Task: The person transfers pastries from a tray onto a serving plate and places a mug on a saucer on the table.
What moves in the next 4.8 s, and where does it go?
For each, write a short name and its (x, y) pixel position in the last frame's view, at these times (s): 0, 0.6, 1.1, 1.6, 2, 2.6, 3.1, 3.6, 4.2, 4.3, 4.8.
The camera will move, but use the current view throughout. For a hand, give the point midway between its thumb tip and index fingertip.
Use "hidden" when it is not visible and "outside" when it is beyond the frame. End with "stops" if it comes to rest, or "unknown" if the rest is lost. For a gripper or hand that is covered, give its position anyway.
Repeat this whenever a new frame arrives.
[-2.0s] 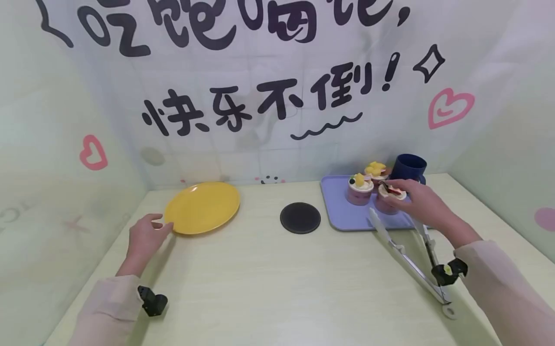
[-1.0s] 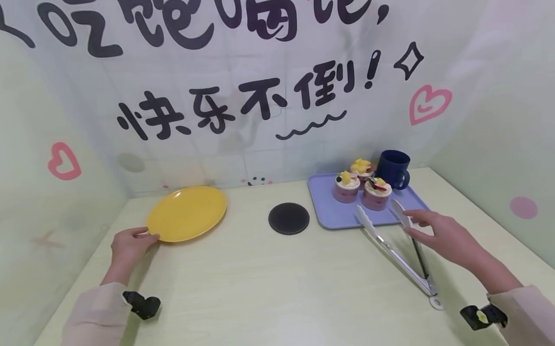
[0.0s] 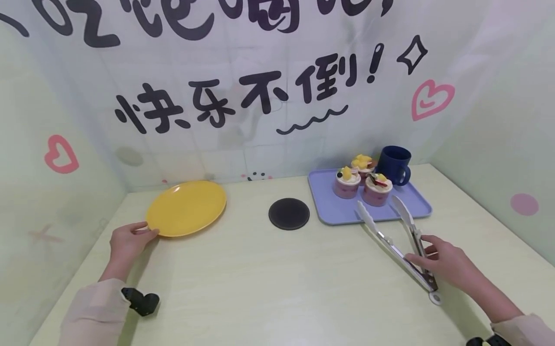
metal tongs with white tips: (403, 246) (403, 245) (403, 245) (406, 245) (409, 242) (414, 243) (417, 242) (417, 239) (417, 237) (419, 234) (421, 231)
right hand: (407, 246) (402, 250) (402, 250) (404, 250) (409, 247) (417, 247) (420, 245) (420, 242) (418, 241) (419, 239) (422, 234)

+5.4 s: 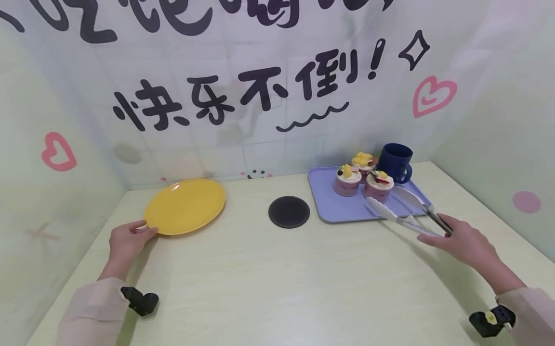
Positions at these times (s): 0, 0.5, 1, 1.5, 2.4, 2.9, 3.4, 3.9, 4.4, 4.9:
metal tongs with white tips: (420, 221) (416, 216) (410, 211) (407, 209) (405, 209) (404, 209) (403, 208) (403, 209) (411, 209) (413, 208)
pink cupcake with red fruit and chocolate topping: (378, 186) (378, 186) (378, 186) (378, 186) (378, 186) (378, 186) (379, 184) (379, 184) (387, 182) (387, 179)
right hand: (420, 225) (417, 219) (411, 214) (405, 212) (404, 214) (404, 214) (403, 214) (403, 215) (411, 215) (412, 214)

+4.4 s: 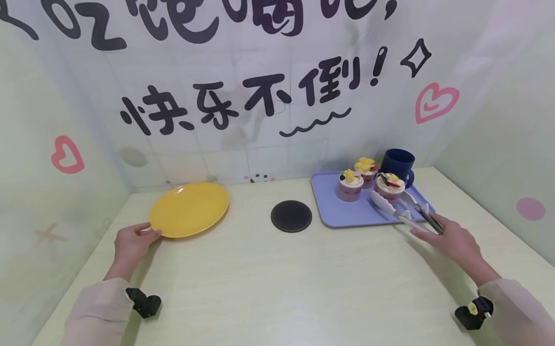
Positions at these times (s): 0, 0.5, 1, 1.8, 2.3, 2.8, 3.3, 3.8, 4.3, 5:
metal tongs with white tips: (414, 214) (415, 214) (417, 210) (417, 207) (411, 205) (401, 203) (390, 202) (376, 199) (361, 196) (349, 198)
pink cupcake with red fruit and chocolate topping: (389, 187) (390, 185) (391, 182) (389, 177) (382, 175) (370, 173) (359, 171) (346, 169) (333, 168) (321, 171)
right hand: (414, 221) (415, 220) (417, 218) (417, 216) (412, 214) (401, 210) (390, 209) (375, 205) (362, 204) (349, 204)

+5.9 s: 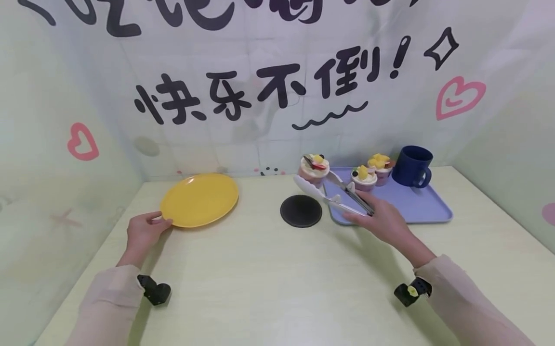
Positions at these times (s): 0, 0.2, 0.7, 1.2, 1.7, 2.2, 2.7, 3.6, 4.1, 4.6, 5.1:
metal tongs with white tips: (343, 197) (338, 197) (326, 199) (316, 198) (305, 196) (298, 197) (294, 195) (283, 195) (280, 193) (273, 193) (265, 195)
pink cupcake with red fruit and chocolate topping: (314, 170) (308, 171) (296, 175) (286, 174) (276, 173) (267, 174) (264, 173) (253, 172) (250, 172) (246, 173) (239, 174)
right hand: (342, 202) (338, 203) (325, 205) (315, 204) (305, 202) (297, 202) (293, 200) (281, 198) (277, 196) (271, 196) (263, 196)

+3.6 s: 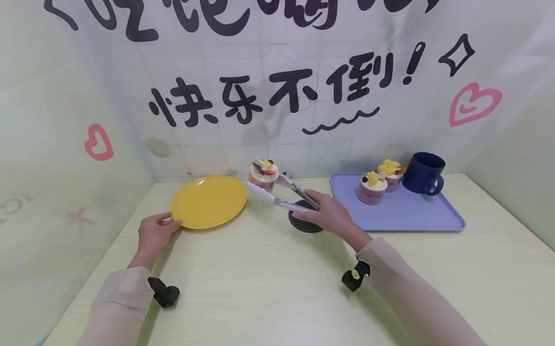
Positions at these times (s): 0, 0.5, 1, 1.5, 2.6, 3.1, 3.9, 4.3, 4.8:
metal tongs with white tips: (292, 199) (289, 198) (282, 197) (274, 199) (261, 197) (255, 195) (243, 198) (240, 196) (234, 196)
pink cupcake with red fruit and chocolate topping: (263, 176) (260, 176) (255, 176) (248, 177) (237, 179) (230, 179) (220, 183) (218, 183) (212, 183)
right hand: (290, 202) (286, 200) (280, 200) (272, 200) (258, 199) (251, 201) (241, 203) (238, 203) (234, 200)

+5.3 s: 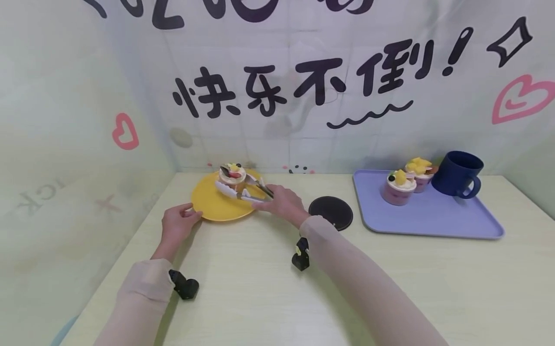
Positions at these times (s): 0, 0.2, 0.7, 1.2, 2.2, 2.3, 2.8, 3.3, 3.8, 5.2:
metal tongs with white tips: (252, 190) (248, 190) (243, 189) (242, 189) (241, 188) (241, 188) (242, 189) (249, 188) (256, 187) (278, 185)
right hand: (251, 195) (248, 194) (242, 194) (242, 194) (240, 195) (240, 195) (241, 194) (249, 194) (255, 194) (276, 190)

